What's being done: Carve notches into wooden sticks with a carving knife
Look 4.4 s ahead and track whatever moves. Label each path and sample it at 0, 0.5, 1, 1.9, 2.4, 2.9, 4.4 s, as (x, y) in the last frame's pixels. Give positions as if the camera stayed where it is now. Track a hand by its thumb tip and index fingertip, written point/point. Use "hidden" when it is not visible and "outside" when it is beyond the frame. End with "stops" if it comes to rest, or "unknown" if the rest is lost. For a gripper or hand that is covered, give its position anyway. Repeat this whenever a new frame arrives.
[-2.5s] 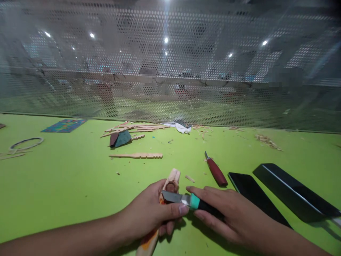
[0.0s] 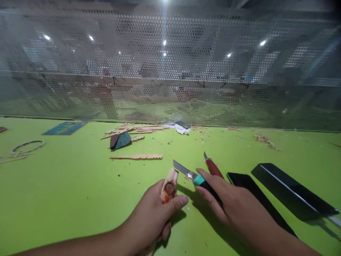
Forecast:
knife with black and teal handle: (199, 180) (197, 185) (196, 189) (192, 195) (190, 193) (202, 177) (190, 199)
left hand: (189, 194)/(181, 196) (186, 202)/(182, 192) (189, 203)/(181, 201) (189, 196)/(179, 210) (186, 187)/(179, 201) (183, 187)/(178, 198) (190, 191)/(179, 195)
right hand: (200, 190)/(194, 175) (199, 192)/(191, 179) (199, 199)/(188, 181) (194, 208)/(186, 187) (191, 206)/(185, 183) (204, 185)/(196, 170) (191, 213)/(186, 188)

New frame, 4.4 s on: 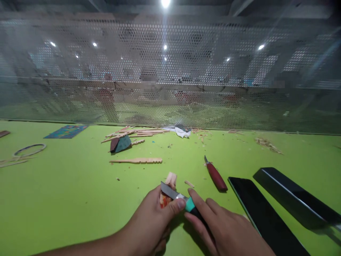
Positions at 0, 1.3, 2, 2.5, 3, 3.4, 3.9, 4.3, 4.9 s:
wooden stick with orange stains: (162, 213) (162, 213) (164, 215) (164, 214) (165, 215) (165, 213) (166, 214) (167, 216) (168, 218)
knife with black and teal handle: (190, 205) (194, 204) (198, 195) (211, 167) (202, 186) (196, 200) (194, 203) (224, 157) (203, 183)
left hand: (190, 196)/(179, 200) (187, 202)/(179, 202) (190, 196)/(183, 203) (183, 195)/(179, 205) (174, 186)/(179, 203) (197, 214)/(193, 194) (194, 199)/(194, 196) unknown
right hand: (191, 219)/(186, 193) (194, 214)/(195, 215) (196, 207)/(189, 200) (208, 174)/(207, 172) (200, 190)/(200, 193) (196, 208)/(190, 202) (192, 214)/(186, 204) (219, 163)/(217, 162) (203, 189)/(199, 184)

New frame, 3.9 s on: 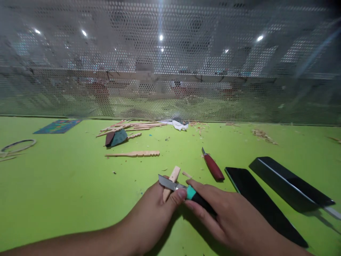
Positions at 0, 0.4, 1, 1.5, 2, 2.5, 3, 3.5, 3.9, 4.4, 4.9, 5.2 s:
knife with black and teal handle: (191, 193) (221, 148) (200, 174) (190, 196) (197, 171) (197, 174) (189, 197) (198, 168) (203, 165) (191, 188) (209, 157) (198, 172)
right hand: (189, 204)/(183, 194) (216, 153)/(214, 153) (200, 179)/(196, 174) (190, 207)/(184, 196) (197, 183)/(193, 171) (199, 182)/(194, 178) (190, 213)/(185, 202) (197, 176)/(194, 168) (203, 171)/(198, 165) (190, 201)/(185, 192) (206, 164)/(203, 158) (197, 178)/(194, 174)

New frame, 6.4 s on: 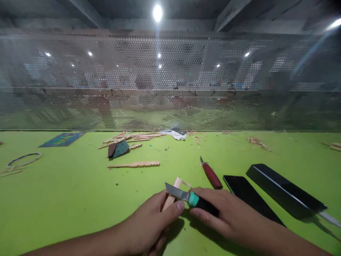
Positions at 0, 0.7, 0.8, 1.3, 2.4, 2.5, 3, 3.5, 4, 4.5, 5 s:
knife with black and teal handle: (193, 200) (193, 194) (193, 193) (200, 178) (193, 204) (195, 198) (201, 179) (194, 207) (195, 205) (196, 197) (191, 210)
left hand: (189, 201)/(185, 205) (187, 203)/(183, 203) (188, 203)/(182, 202) (184, 200)/(180, 202) (195, 213)/(185, 206) (195, 211)/(184, 208) (191, 209)/(180, 206) (194, 215)/(181, 206) (194, 218)/(182, 206) (194, 210)/(183, 203) (198, 222)/(180, 206)
right hand: (191, 211)/(188, 211) (193, 204)/(183, 194) (193, 200)/(185, 192) (199, 185)/(195, 181) (194, 214)/(187, 204) (195, 209)/(186, 198) (201, 185)/(197, 177) (195, 217)/(191, 211) (193, 217)/(192, 213) (196, 207)/(187, 192) (192, 223)/(182, 206)

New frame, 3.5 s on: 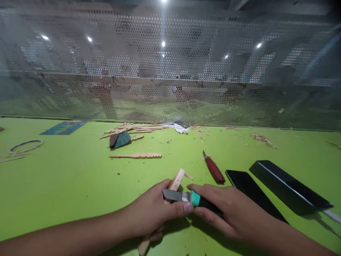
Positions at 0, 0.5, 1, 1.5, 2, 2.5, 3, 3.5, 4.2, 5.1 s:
wooden stick with orange stains: (165, 208) (164, 208) (164, 207) (164, 206) (162, 205) (162, 205) (170, 205) (168, 201) (166, 197) (179, 189)
knife with black and teal handle: (195, 199) (196, 197) (197, 190) (191, 202) (190, 198) (200, 177) (198, 182) (194, 190) (190, 198) (206, 178)
left hand: (196, 207)/(182, 197) (196, 210)/(183, 197) (196, 202)/(184, 195) (200, 214)/(181, 197) (195, 201)/(179, 202) (189, 194)/(176, 193) (186, 202)/(185, 188) (196, 213)/(187, 192) (197, 200)/(180, 193) (180, 176)/(184, 177)
right hand: (195, 208)/(191, 202) (194, 208)/(192, 204) (197, 199)/(188, 184) (192, 214)/(183, 197) (191, 211)/(184, 188) (202, 184)/(196, 173) (199, 190)/(191, 179) (194, 199)/(187, 187) (188, 209)/(185, 194) (201, 184)/(208, 192)

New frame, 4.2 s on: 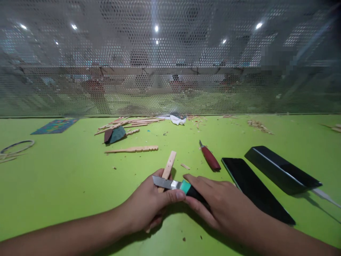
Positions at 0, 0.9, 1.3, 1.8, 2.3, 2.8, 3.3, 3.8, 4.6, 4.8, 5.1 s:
wooden stick with orange stains: (161, 188) (173, 179) (171, 163) (166, 167) (166, 194) (166, 194) (171, 188) (167, 180) (163, 178) (163, 178) (160, 176)
knife with black and teal handle: (185, 187) (201, 167) (210, 167) (210, 160) (205, 165) (206, 165) (207, 155) (188, 175) (184, 179) (184, 178) (215, 135)
left hand: (191, 189)/(175, 183) (174, 167)/(179, 168) (173, 161)/(169, 159) (164, 153)/(167, 150) (157, 150)/(175, 153) (166, 158)/(180, 160) (189, 204)/(178, 195) (190, 185)/(176, 188) (191, 178)/(176, 188) (188, 175)/(176, 188) (181, 172)/(171, 186)
right hand: (184, 197)/(181, 184) (195, 173)/(203, 180) (193, 183)/(200, 179) (194, 172)/(200, 174) (192, 183)/(197, 178) (194, 181)/(198, 177) (196, 163)/(198, 165) (189, 182)/(188, 184) (184, 190)/(179, 175) (183, 191)/(180, 175) (203, 153)/(201, 151)

